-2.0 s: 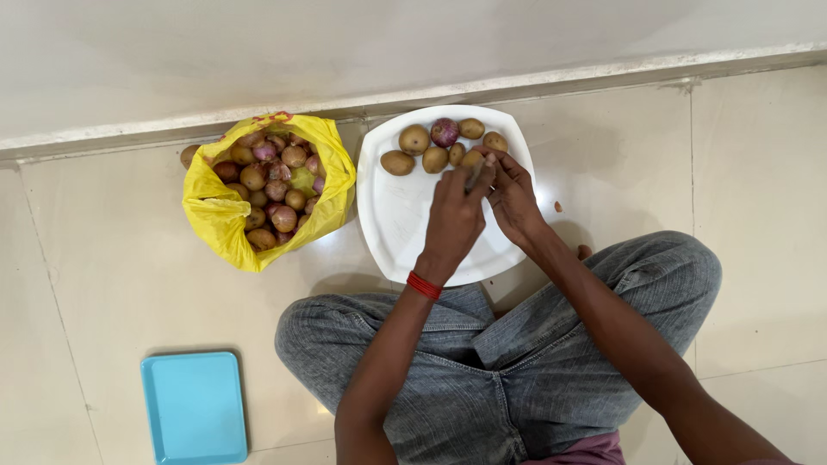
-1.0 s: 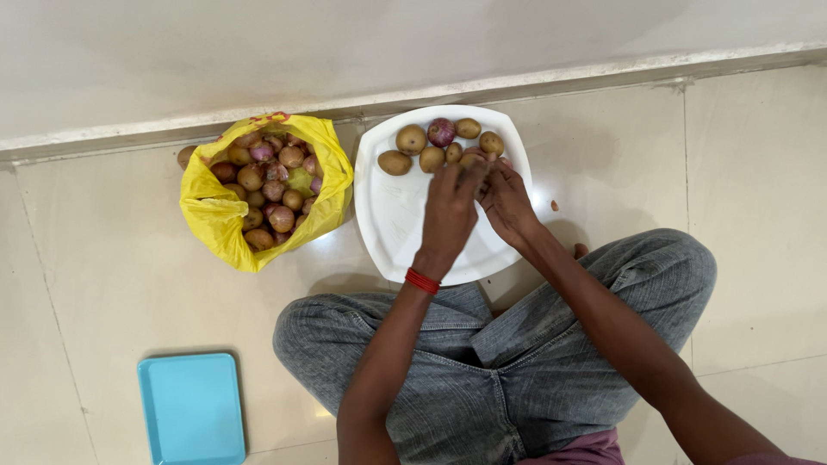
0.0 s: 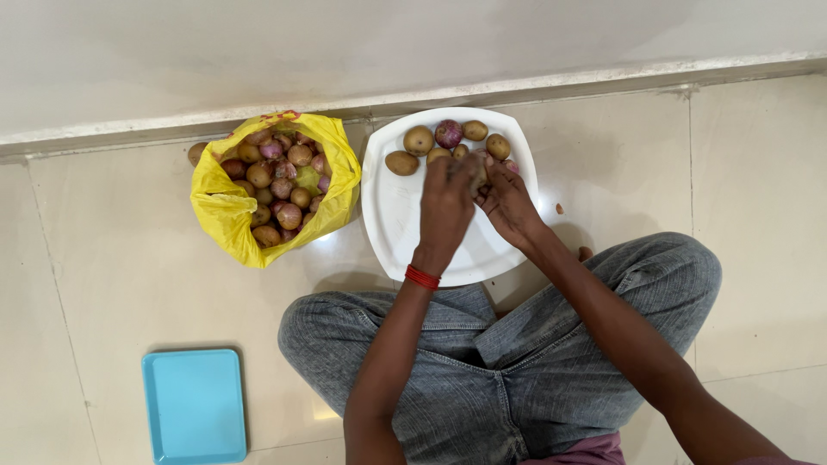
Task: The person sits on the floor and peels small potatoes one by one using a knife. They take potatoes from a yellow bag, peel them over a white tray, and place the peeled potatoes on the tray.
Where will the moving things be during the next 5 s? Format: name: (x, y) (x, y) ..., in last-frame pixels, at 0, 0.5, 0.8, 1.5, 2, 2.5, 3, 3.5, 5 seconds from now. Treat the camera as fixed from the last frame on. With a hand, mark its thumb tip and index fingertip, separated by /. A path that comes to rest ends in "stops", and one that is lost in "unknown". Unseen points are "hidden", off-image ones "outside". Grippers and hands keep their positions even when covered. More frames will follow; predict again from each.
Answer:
left hand: (462, 181)/(475, 157) (456, 175)/(464, 148) (471, 189)/(484, 162) (455, 162)/(459, 148) (458, 181)/(467, 150) (457, 176)/(464, 148) (467, 180)/(471, 154) (467, 180)/(472, 156) (478, 193)/(491, 166)

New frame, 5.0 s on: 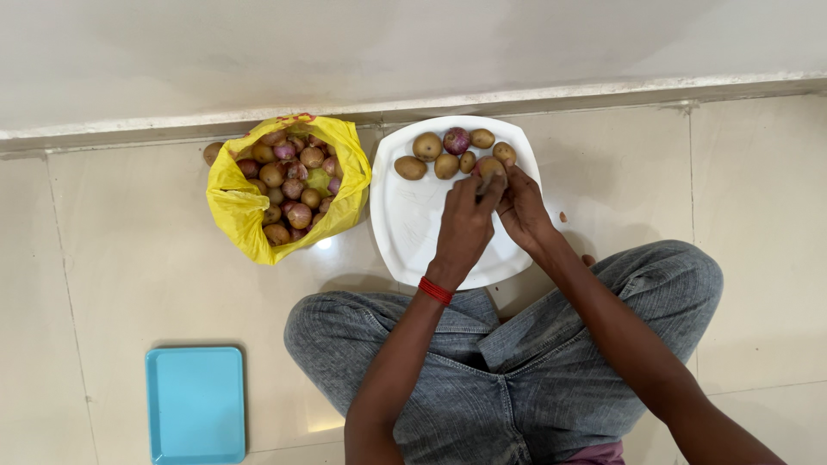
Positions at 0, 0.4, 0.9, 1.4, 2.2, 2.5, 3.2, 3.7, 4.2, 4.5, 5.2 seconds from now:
small brown potato: (490, 171) (489, 175) (485, 177) (486, 174) (481, 183) (484, 175) (480, 188) (478, 187) (479, 186) stops
left hand: (485, 202)/(499, 176) (470, 192)/(480, 167) (473, 192)/(482, 162) (478, 201)/(492, 170) (465, 186)/(474, 158) (479, 196)/(493, 172) (462, 182)/(467, 160) (458, 181)/(464, 159) (461, 183)/(464, 161) (479, 197)/(488, 172) (465, 187)/(470, 160)
right hand: (510, 162)/(488, 164) (506, 163)/(486, 160) (501, 168)/(486, 164) (501, 169)/(489, 167) (498, 166)/(478, 170) (504, 167)/(489, 166) (491, 172)/(479, 171) (487, 171)/(473, 171) (491, 175)/(478, 175) (501, 168)/(491, 173) (499, 164)/(479, 167)

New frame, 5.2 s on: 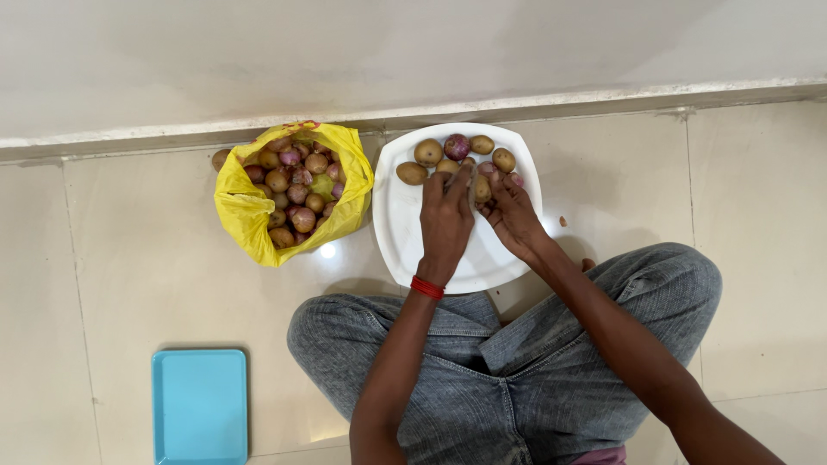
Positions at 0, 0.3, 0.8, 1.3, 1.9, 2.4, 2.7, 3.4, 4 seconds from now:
small metal knife: (472, 187) (478, 188) (472, 186) (467, 185) (468, 185) (468, 190) (467, 186) (471, 190) (488, 190)
left hand: (464, 193)/(469, 167) (478, 203)/(494, 175) (479, 200)/(485, 177) (473, 194)/(480, 173) (467, 194)/(472, 168) (471, 201)/(481, 173) (465, 190)/(470, 172) (475, 195)/(476, 178) (484, 212)/(501, 188)

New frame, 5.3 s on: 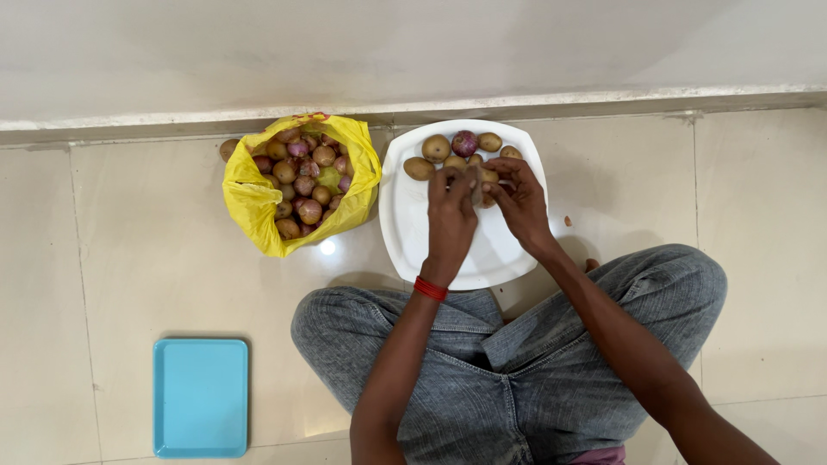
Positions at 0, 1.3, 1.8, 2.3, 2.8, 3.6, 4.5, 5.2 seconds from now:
small brown potato: (487, 180) (483, 187) (484, 186) (489, 184) (491, 186) (476, 187) (478, 187) (470, 186)
left hand: (467, 192)/(476, 167) (468, 189)/(478, 167) (466, 191)/(478, 170) (475, 195)/(485, 173) (483, 204)/(498, 179) (461, 186)/(469, 168) (457, 194)/(466, 173) (486, 213)/(493, 193)
right hand: (485, 186)/(491, 163) (501, 176)/(483, 172) (504, 177)/(486, 181) (509, 175)/(490, 172) (503, 177)/(488, 171) (480, 197)/(481, 160) (479, 199)/(502, 147) (483, 201)/(498, 150)

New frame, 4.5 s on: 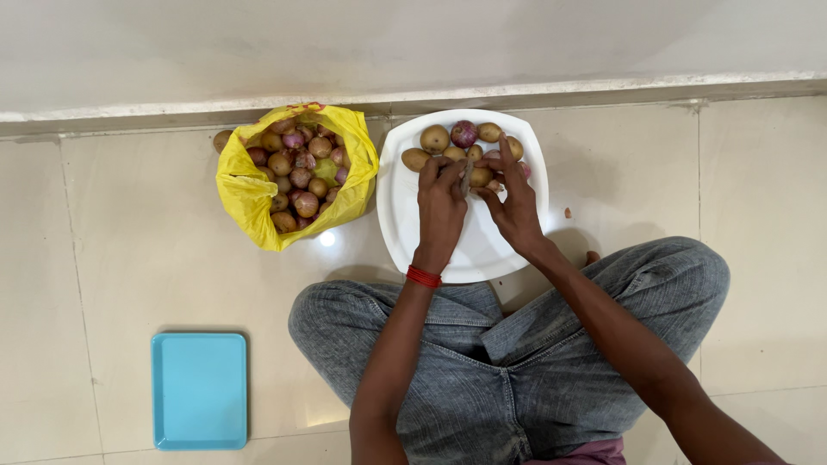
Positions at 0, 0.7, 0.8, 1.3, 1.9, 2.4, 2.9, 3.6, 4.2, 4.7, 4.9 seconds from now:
small metal knife: (467, 177) (472, 180) (473, 180) (489, 186) (471, 179) (476, 177) (474, 178) (478, 179) (488, 181) (489, 183) (477, 176)
small brown potato: (479, 177) (472, 176) (475, 174) (492, 164) (482, 180) (485, 179) (484, 181) (488, 170) (488, 171) (488, 170) (486, 177)
left hand: (458, 184)/(467, 162) (488, 203)/(495, 183) (475, 197)/(488, 174) (479, 197)/(489, 175) (463, 187)/(476, 161) (466, 182)/(478, 158) (465, 181)/(475, 159) (474, 185)/(485, 161) (484, 201)/(502, 174) (485, 206)/(506, 177) (472, 183)/(483, 159)
right hand: (481, 189)/(505, 136) (484, 191)/(501, 139) (484, 191)/(503, 136) (512, 157)/(491, 158) (497, 168)/(476, 163) (502, 167)/(482, 167) (496, 170)/(481, 162) (507, 162)/(489, 155) (508, 164)/(493, 168) (506, 169)/(491, 162) (503, 169)/(486, 165)

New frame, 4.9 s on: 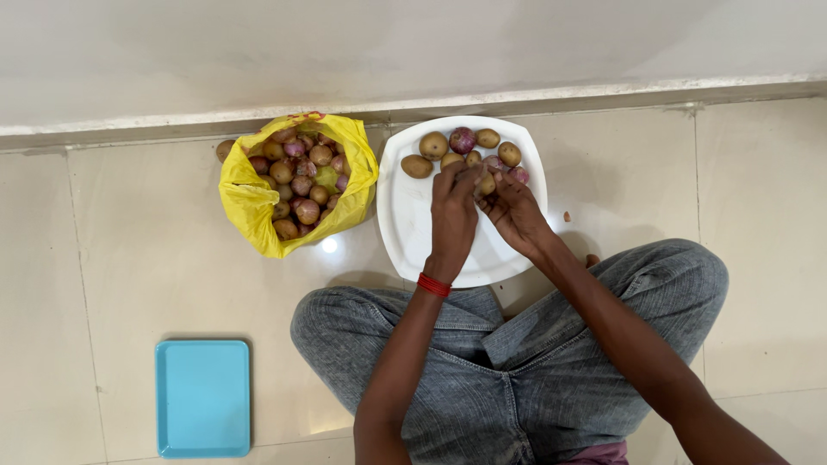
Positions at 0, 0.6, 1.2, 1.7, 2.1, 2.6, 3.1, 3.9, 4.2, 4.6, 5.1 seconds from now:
small metal knife: (476, 182) (491, 186) (481, 183) (466, 180) (475, 183) (487, 186) (478, 185) (495, 186) (470, 180) (471, 181) (463, 180)
left hand: (471, 189)/(480, 165) (483, 211)/(504, 180) (479, 203)/(496, 175) (464, 198)/(475, 168) (476, 206)/(487, 179) (481, 198)/(489, 177) (475, 200)/(488, 174) (484, 212)/(503, 184) (462, 189)/(472, 165) (463, 186)/(474, 164) (461, 181)/(468, 162)
right hand: (502, 174)/(484, 170) (505, 175)/(494, 175) (500, 179)/(488, 163) (483, 197)/(485, 161) (490, 200)/(491, 153) (508, 170)/(491, 169) (501, 177)/(485, 176) (516, 169)/(496, 168) (502, 175)/(481, 166) (496, 177)/(481, 170) (481, 194)/(486, 158)

